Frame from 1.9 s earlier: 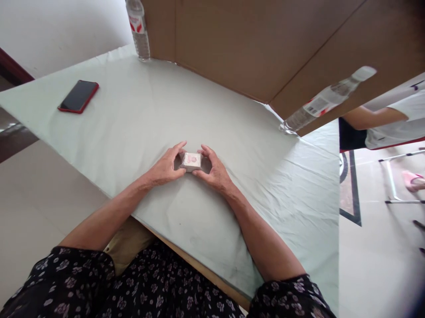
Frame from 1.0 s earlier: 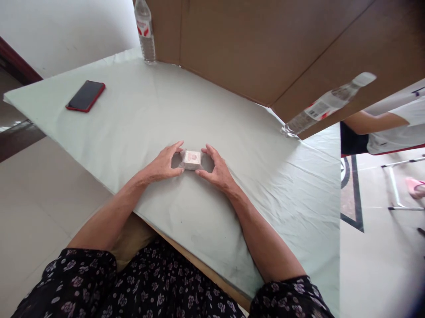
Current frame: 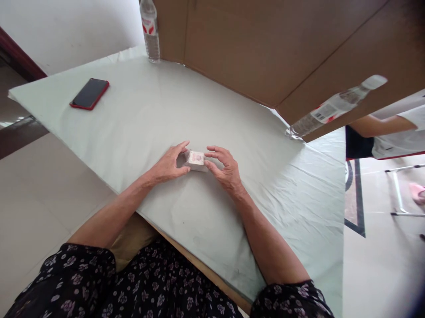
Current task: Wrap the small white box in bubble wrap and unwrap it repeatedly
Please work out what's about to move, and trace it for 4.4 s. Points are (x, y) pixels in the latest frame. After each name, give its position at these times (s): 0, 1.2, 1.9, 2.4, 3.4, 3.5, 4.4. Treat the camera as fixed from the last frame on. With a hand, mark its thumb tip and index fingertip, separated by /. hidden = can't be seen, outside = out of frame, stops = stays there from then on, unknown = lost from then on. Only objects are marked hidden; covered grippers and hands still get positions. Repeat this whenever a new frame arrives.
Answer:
small white box with red logo: (196, 160) (197, 162) (199, 167) (193, 177) (193, 167) (194, 167) (192, 162)
bubble wrap sheet: (196, 160) (196, 161) (199, 162) (199, 159) (201, 154) (202, 154) (196, 147)
left hand: (189, 169)/(189, 141) (194, 168)/(191, 144) (196, 173)/(195, 146) (194, 167)/(197, 154) (186, 152)/(186, 144) (189, 154)/(186, 147) (164, 148)/(164, 149)
right hand: (205, 161)/(202, 156) (203, 148)/(197, 151) (208, 129)/(205, 131) (217, 117)/(213, 119) (215, 143)/(216, 150) (214, 144)/(214, 149) (222, 144)/(222, 146)

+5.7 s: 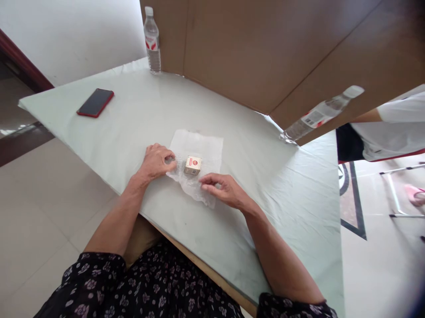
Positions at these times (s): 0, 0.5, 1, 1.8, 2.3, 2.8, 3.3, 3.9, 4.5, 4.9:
small white box with red logo: (193, 165) (214, 162) (245, 169) (245, 169) (245, 169) (245, 169) (245, 168) (196, 166) stops
left hand: (173, 163)/(174, 162) (181, 175)/(182, 160) (180, 175)/(181, 156) (182, 169)/(189, 157) (179, 180)/(186, 159) (186, 178)/(187, 159) (185, 182)/(189, 157) stops
right hand: (204, 186)/(198, 185) (207, 170)/(206, 155) (245, 168)/(248, 155) (196, 187)/(201, 163) (202, 190)/(203, 163) (204, 191)/(205, 165) (241, 174)/(244, 162) (197, 171)/(195, 159) (197, 173)/(195, 157) (198, 172)/(195, 156)

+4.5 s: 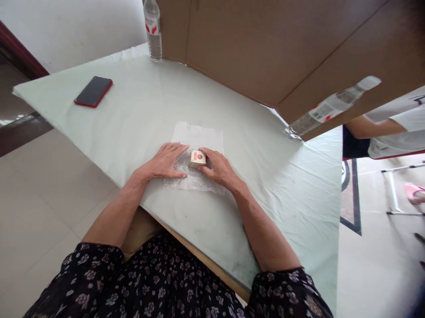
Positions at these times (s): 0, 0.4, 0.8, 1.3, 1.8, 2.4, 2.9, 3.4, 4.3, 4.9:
bubble wrap sheet: (196, 158) (196, 158) (196, 158) (196, 158) (196, 157) (200, 147) (199, 147) (201, 148) (199, 149) (197, 149)
left hand: (186, 176)/(190, 148) (186, 176)/(190, 148) (186, 176)/(191, 148) (185, 173)/(190, 149) (187, 164)/(190, 148) (199, 155)/(194, 157) (198, 155)/(193, 157) (200, 155)/(195, 159) (199, 157)/(195, 158) (179, 155)/(179, 150)
right hand: (199, 166)/(197, 150) (200, 166)/(197, 149) (199, 165)/(198, 149) (202, 166)/(201, 145) (204, 180)/(198, 184) (205, 153)/(206, 155) (203, 153)/(203, 157) (204, 155)/(204, 158) (206, 156)/(201, 157) (198, 165)/(194, 162)

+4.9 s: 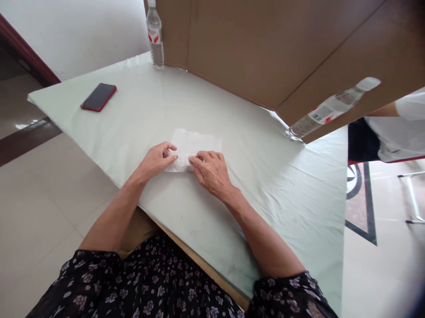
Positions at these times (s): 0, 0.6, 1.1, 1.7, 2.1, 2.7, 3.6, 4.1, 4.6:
bubble wrap sheet: (193, 151) (194, 151) (197, 147) (204, 149) (205, 148) (207, 155) (205, 154) (198, 152) (200, 150)
left hand: (176, 157)/(176, 152) (184, 159)/(177, 158) (185, 161)/(179, 159) (189, 154)/(186, 154) (189, 163)/(197, 161) (196, 164)/(200, 165) (195, 165)/(202, 165) (191, 166)/(197, 152) (197, 162)/(195, 164)
right hand: (194, 166)/(191, 163) (193, 163)/(190, 162) (194, 163)/(190, 163) (194, 164)/(191, 161) (199, 165)/(194, 167) (213, 163)/(225, 153) (205, 156)/(218, 141) (199, 169)/(202, 146) (207, 165)/(204, 141)

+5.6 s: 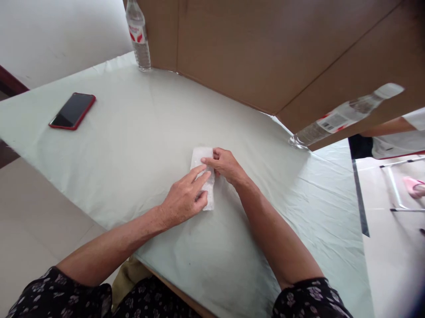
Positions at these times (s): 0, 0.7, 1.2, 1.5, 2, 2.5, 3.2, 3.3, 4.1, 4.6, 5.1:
small white box with red logo: (205, 196) (203, 194) (204, 203) (199, 207) (203, 194) (200, 194) (200, 195) stops
bubble wrap sheet: (203, 178) (205, 179) (205, 199) (200, 203) (203, 189) (201, 185) (200, 187) stops
left hand: (202, 190)/(212, 176) (198, 188)/(196, 181) (199, 187)/(197, 180) (192, 205)/(196, 190) (199, 192)/(192, 187) (199, 187)/(190, 164) (199, 195)/(196, 185) (199, 197)/(196, 186) (199, 202)/(197, 187) (200, 199)/(196, 185) (199, 199)/(197, 185)
right hand: (200, 159)/(205, 158) (202, 166)/(204, 171) (203, 199)/(194, 196) (203, 205)/(193, 198) (203, 206)/(203, 174) (203, 193)/(208, 161) (201, 197)/(208, 176) (200, 198)/(206, 177) (200, 197)/(197, 188) (202, 195)/(204, 175) (203, 195)/(200, 184)

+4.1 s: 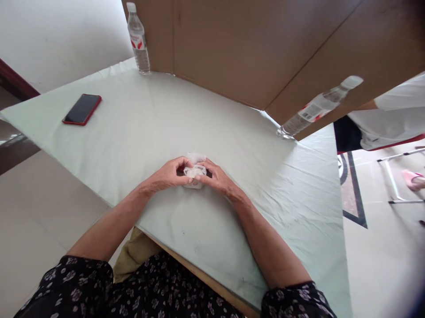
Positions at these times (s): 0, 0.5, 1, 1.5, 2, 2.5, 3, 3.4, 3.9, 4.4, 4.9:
small white box with red logo: (194, 179) (194, 177) (194, 178) (194, 176) (193, 176) (194, 174) (190, 171) (191, 167) (191, 167) stops
left hand: (192, 180)/(191, 170) (193, 177)/(190, 168) (193, 178)/(192, 168) (194, 175)/(191, 164) (194, 171)/(189, 147) (194, 171)/(194, 154) (191, 160)/(192, 165) (187, 158)/(190, 161) (188, 158)/(190, 162) (185, 163)/(187, 150) (189, 174)/(192, 148)
right hand: (193, 176)/(191, 171) (195, 174)/(198, 160) (195, 173)/(194, 167) (195, 171)/(203, 147) (199, 165)/(204, 151) (196, 151)/(196, 146) (195, 165)/(192, 168) (201, 174)/(199, 164) (190, 175)/(192, 153) (194, 172)/(198, 153) (194, 174)/(196, 155)

